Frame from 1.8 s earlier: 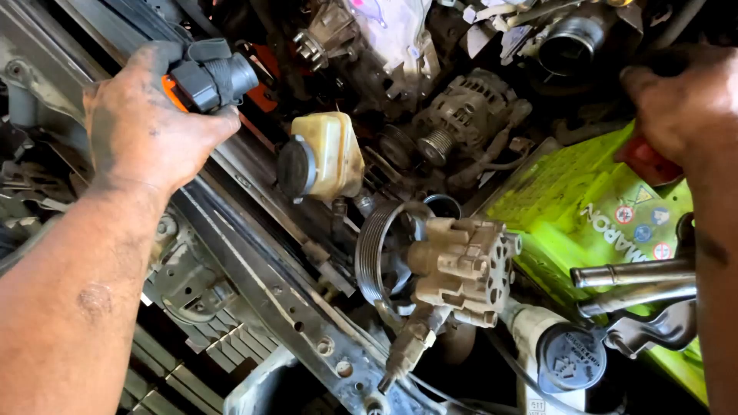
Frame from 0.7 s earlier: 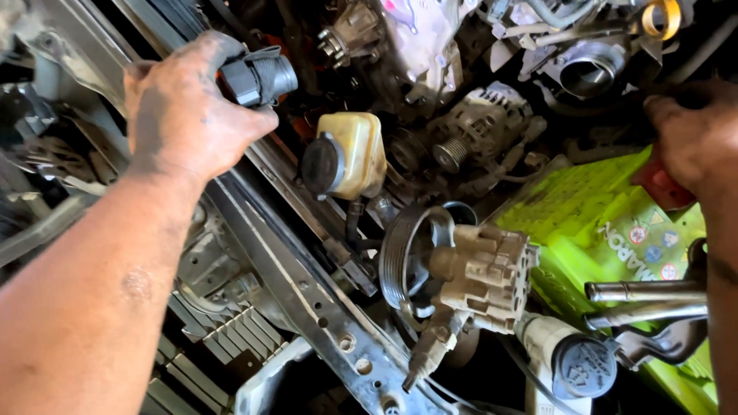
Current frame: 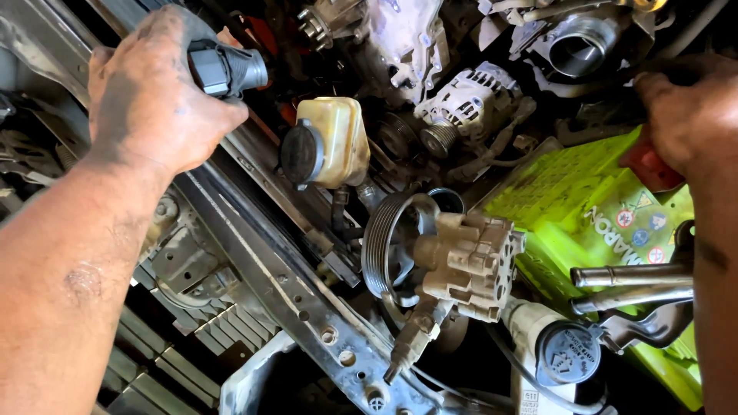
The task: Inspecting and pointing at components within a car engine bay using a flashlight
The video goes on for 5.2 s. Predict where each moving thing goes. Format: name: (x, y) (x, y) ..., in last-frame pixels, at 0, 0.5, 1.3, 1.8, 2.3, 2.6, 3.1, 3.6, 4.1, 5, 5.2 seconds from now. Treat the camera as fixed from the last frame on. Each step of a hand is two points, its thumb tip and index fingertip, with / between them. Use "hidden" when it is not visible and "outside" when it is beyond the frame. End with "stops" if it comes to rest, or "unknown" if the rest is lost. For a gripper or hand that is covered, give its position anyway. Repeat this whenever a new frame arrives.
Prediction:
black and orange flashlight: (226, 69) (225, 76) (223, 62) (221, 57) (225, 60) (216, 53) (215, 51) (218, 62) (208, 40) (219, 68) (218, 68)
left hand: (235, 108)/(199, 56) (238, 118)/(204, 69) (242, 101)/(200, 40) (238, 92)/(196, 60) (257, 105)/(197, 55) (237, 97)/(192, 38) (236, 93)/(175, 12) (241, 105)/(196, 89) (230, 72)/(187, 27) (239, 106)/(193, 35) (243, 109)/(193, 39)
right hand: (643, 72)/(637, 82) (641, 74)/(663, 72) (634, 77)/(659, 78) (643, 77)/(665, 90) (535, 106)/(540, 92) (462, 91)/(477, 98) (470, 97)/(485, 103) (495, 97)/(500, 101) (626, 134)/(631, 124) (619, 114)/(612, 111) (625, 112)/(618, 111)

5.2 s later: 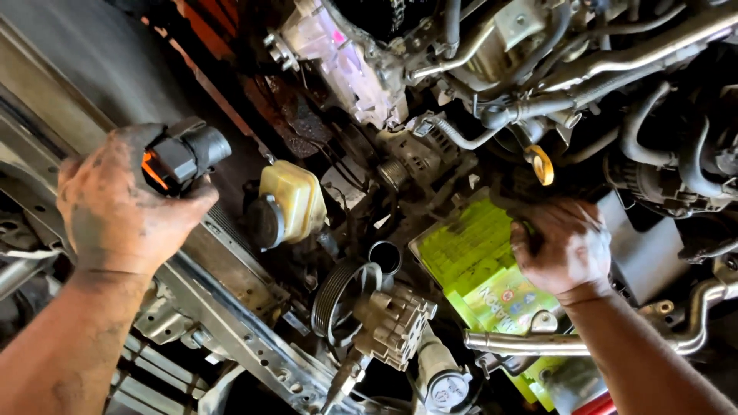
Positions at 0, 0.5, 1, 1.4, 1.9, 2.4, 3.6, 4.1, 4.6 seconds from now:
left hand: (209, 191)/(159, 131) (209, 187)/(156, 130) (206, 187)/(169, 140) (215, 191)/(155, 129) (210, 193)/(157, 134) (217, 197)/(160, 135) (199, 185)/(157, 134) (197, 187)/(157, 134) (205, 174)/(170, 148)
right hand: (519, 224)/(517, 218) (521, 223)/(516, 208) (519, 223)/(520, 216) (518, 223)/(519, 220) (517, 228)/(521, 221) (516, 228)/(519, 225) (418, 184)/(421, 167) unknown

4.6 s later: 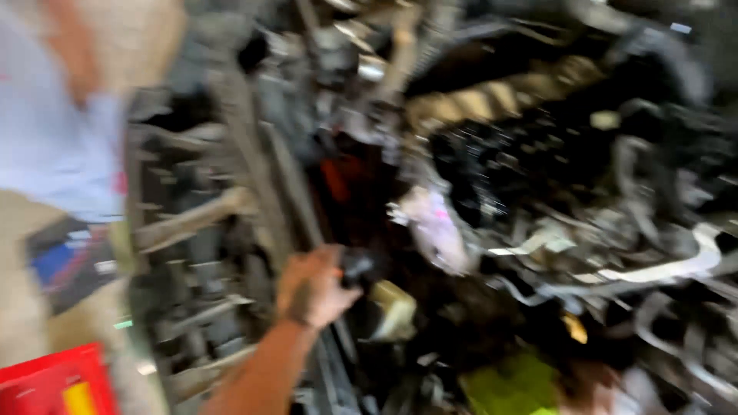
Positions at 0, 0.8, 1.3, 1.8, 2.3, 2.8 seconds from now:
black and orange flashlight: (356, 267) (360, 270) (358, 270) (361, 267) (394, 264) (433, 261)
left hand: (359, 287)/(343, 267) (367, 293)/(346, 253) (367, 289)/(345, 251) (365, 292)/(351, 250) (466, 293)/(497, 222) (432, 291)/(425, 226)

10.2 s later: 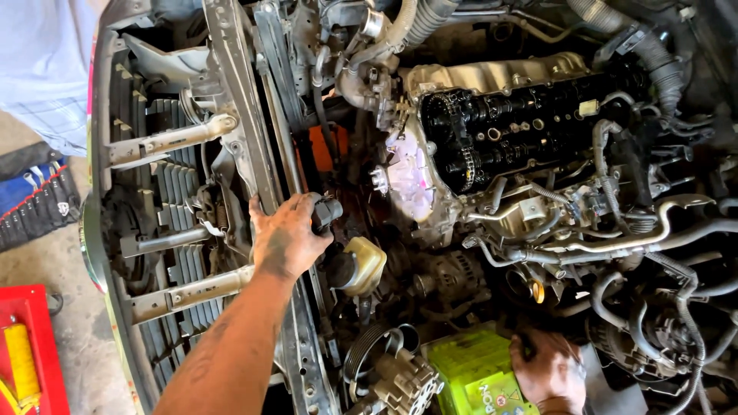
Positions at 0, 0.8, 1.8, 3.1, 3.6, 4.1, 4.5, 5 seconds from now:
right hand: (517, 342)/(520, 333) (517, 341)/(521, 338) (515, 342)/(518, 331) (516, 343)/(521, 339) (517, 341)/(522, 335) (468, 219)/(483, 219) (467, 167)/(487, 176) (467, 167)/(487, 175)

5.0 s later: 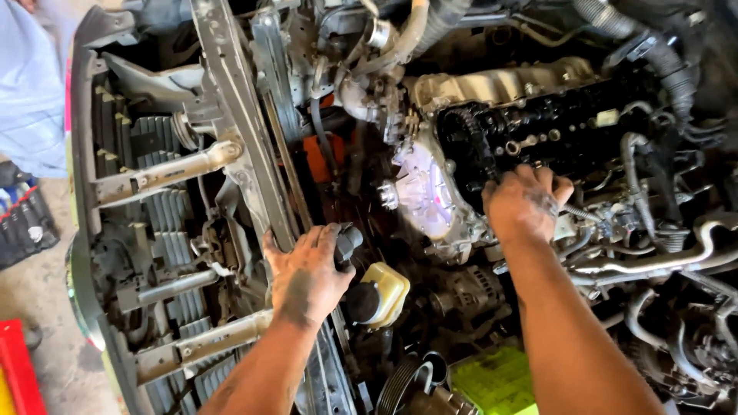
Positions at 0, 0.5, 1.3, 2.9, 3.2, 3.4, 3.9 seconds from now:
left hand: (350, 261)/(336, 230) (356, 262)/(335, 224) (352, 263)/(337, 232) (353, 276)/(335, 235) (351, 277)/(337, 245) (360, 274)/(335, 229) (357, 273)/(341, 229)
right hand: (489, 183)/(509, 190) (610, 207)/(609, 198) (544, 338)/(557, 343) unknown

